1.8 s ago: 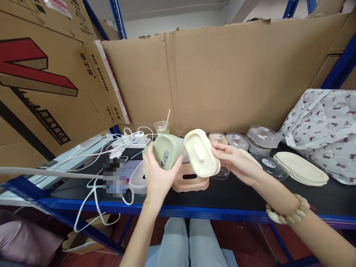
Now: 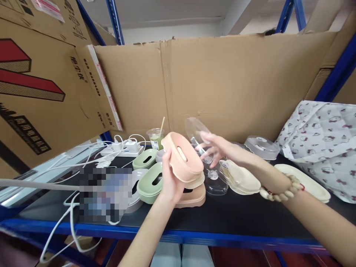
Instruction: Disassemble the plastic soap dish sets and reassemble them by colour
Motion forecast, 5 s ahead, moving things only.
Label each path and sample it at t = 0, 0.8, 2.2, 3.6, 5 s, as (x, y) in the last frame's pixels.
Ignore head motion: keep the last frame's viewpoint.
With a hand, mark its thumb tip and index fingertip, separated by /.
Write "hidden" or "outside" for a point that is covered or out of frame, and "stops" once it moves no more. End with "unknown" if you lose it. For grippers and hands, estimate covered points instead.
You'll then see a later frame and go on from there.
pink soap dish shell: (182, 156) (176, 170) (183, 158) (187, 167) (187, 167)
cream soap dish tray: hidden (174, 181) (220, 153) (214, 149) (214, 149)
grey soap dish shell: (235, 152) (235, 152) hidden (200, 185) (187, 207)
clear soap dish lid: (234, 148) (234, 148) hidden (209, 177) hidden
left hand: (172, 145)/(185, 142) (176, 171)/(168, 163) (192, 169)/(183, 152) (185, 165)/(197, 161) (188, 206)/(182, 185)
right hand: (196, 136)/(192, 134) (186, 197)/(183, 164) (223, 149)/(224, 152) (211, 194)/(208, 161) (202, 220)/(199, 216)

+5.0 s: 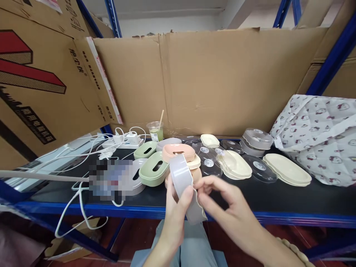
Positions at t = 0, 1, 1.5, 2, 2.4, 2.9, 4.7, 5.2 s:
grey soap dish shell: (185, 187) (192, 136) (201, 140) (199, 139) (196, 138) stops
cream soap dish tray: (197, 197) (230, 145) (236, 152) (236, 152) (236, 152) hidden hidden hidden
grey soap dish shell: (258, 140) (258, 140) (259, 140) (227, 138) (195, 176) (189, 187) (173, 136) (170, 138)
clear soap dish lid: (259, 136) (259, 136) (259, 134) (234, 133) (229, 136) hidden hidden hidden
cream soap dish tray: hidden hidden hidden hidden (190, 205) hidden (243, 146) (246, 151)
left hand: (185, 181)/(181, 169) (204, 144)/(196, 127) (208, 142)/(198, 137) unknown
right hand: (197, 191)/(194, 189) (239, 147)/(241, 148) (247, 138)/(259, 130) (226, 144)/(229, 124) (220, 141)/(227, 133) (211, 152)/(210, 143) (231, 138)/(232, 142) (244, 139)/(255, 136)

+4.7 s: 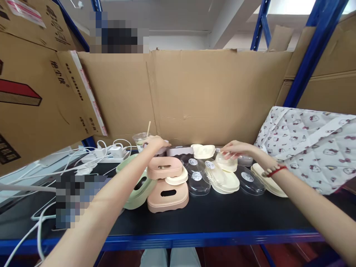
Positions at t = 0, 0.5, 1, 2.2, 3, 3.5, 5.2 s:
green soap dish shell: (139, 191) (139, 191) (139, 191) (139, 191) (139, 191) (139, 191) (131, 183)
grey soap dish shell: (160, 148) (156, 151) stops
grey soap dish shell: (245, 160) (244, 158) (204, 145) (164, 180) (151, 138) (159, 152) (248, 158)
clear soap dish lid: hidden (242, 151) (203, 130) hidden hidden hidden hidden
cream soap dish tray: hidden hidden (200, 146) (174, 159) (238, 144) hidden hidden
left hand: (174, 146)/(162, 139) (164, 144)/(160, 146) (193, 123)/(204, 137) (157, 147)/(175, 145) (159, 135)/(150, 130) (174, 152)/(161, 152) (143, 194)/(135, 179)
right hand: (219, 150)/(220, 153) (232, 150)/(243, 146) unknown

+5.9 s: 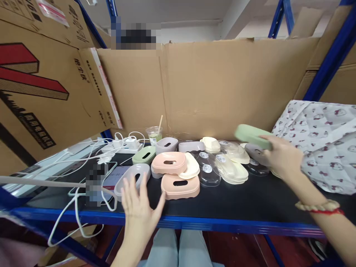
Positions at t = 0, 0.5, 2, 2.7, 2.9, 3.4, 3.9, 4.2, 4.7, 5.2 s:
green soap dish shell: (253, 136) (261, 144) (266, 147) stops
cream soap dish tray: (190, 166) (190, 166) (190, 166) (183, 164) (179, 160) (177, 173) (173, 184) (164, 189) hidden hidden
pink soap dish shell: (169, 162) (169, 162) (231, 141) (240, 144) stops
large grey soap dish shell: (132, 180) (135, 178) (139, 188) (148, 168) (150, 168) (154, 171) (150, 194) (154, 206) (164, 203) (169, 193)
left hand: (160, 190)/(146, 171) (152, 195)/(154, 181) (150, 194)/(137, 186) (134, 175)/(148, 161) (155, 180)/(154, 165) (177, 190)/(167, 174) (136, 186)/(143, 184) (157, 204)/(152, 199) (170, 202)/(154, 214) (151, 180)/(166, 183)
right hand: (259, 146)/(252, 140) (253, 146)/(263, 145) (219, 148)/(221, 144) (184, 170)/(190, 170) (185, 164)/(182, 163) (183, 166)/(167, 165) (164, 215)/(167, 178) (155, 219)/(166, 192) (157, 213)/(178, 205) (171, 164)/(172, 163)

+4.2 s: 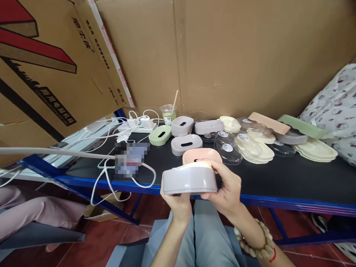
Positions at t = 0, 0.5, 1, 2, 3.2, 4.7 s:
large grey soap dish shell: (189, 180) (199, 177) (199, 168) (201, 162) (163, 164) (157, 156)
large clear soap dish lid: (248, 144) (248, 144) (248, 144) (205, 152) (167, 161) (156, 150)
left hand: (187, 178)/(178, 174) (200, 177)/(184, 187) (179, 156)/(191, 160) (182, 151)/(194, 142) unknown
right hand: (195, 192)/(195, 168) (196, 187)/(209, 181) (198, 140)/(195, 141) (200, 161)/(198, 140) (163, 179)/(167, 147) (231, 137)/(232, 124)

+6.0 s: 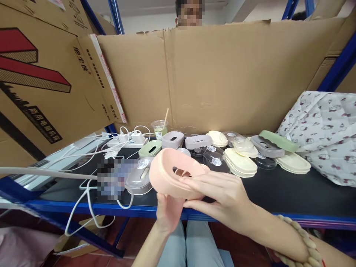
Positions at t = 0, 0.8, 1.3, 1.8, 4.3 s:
pink soap dish shell: (178, 174) (181, 182) (188, 189) (186, 189) (226, 151)
small clear soap dish lid: (236, 139) (234, 137) (263, 132) (259, 139) (259, 141)
left hand: (156, 190)/(184, 168) (155, 172)/(180, 161) (167, 173)/(204, 179) (174, 163)/(180, 173) (208, 233)/(213, 219)
right hand: (185, 204)/(178, 184) (227, 148)/(223, 139) (266, 133)/(254, 133) (244, 139)/(248, 142) (231, 165)/(225, 156)

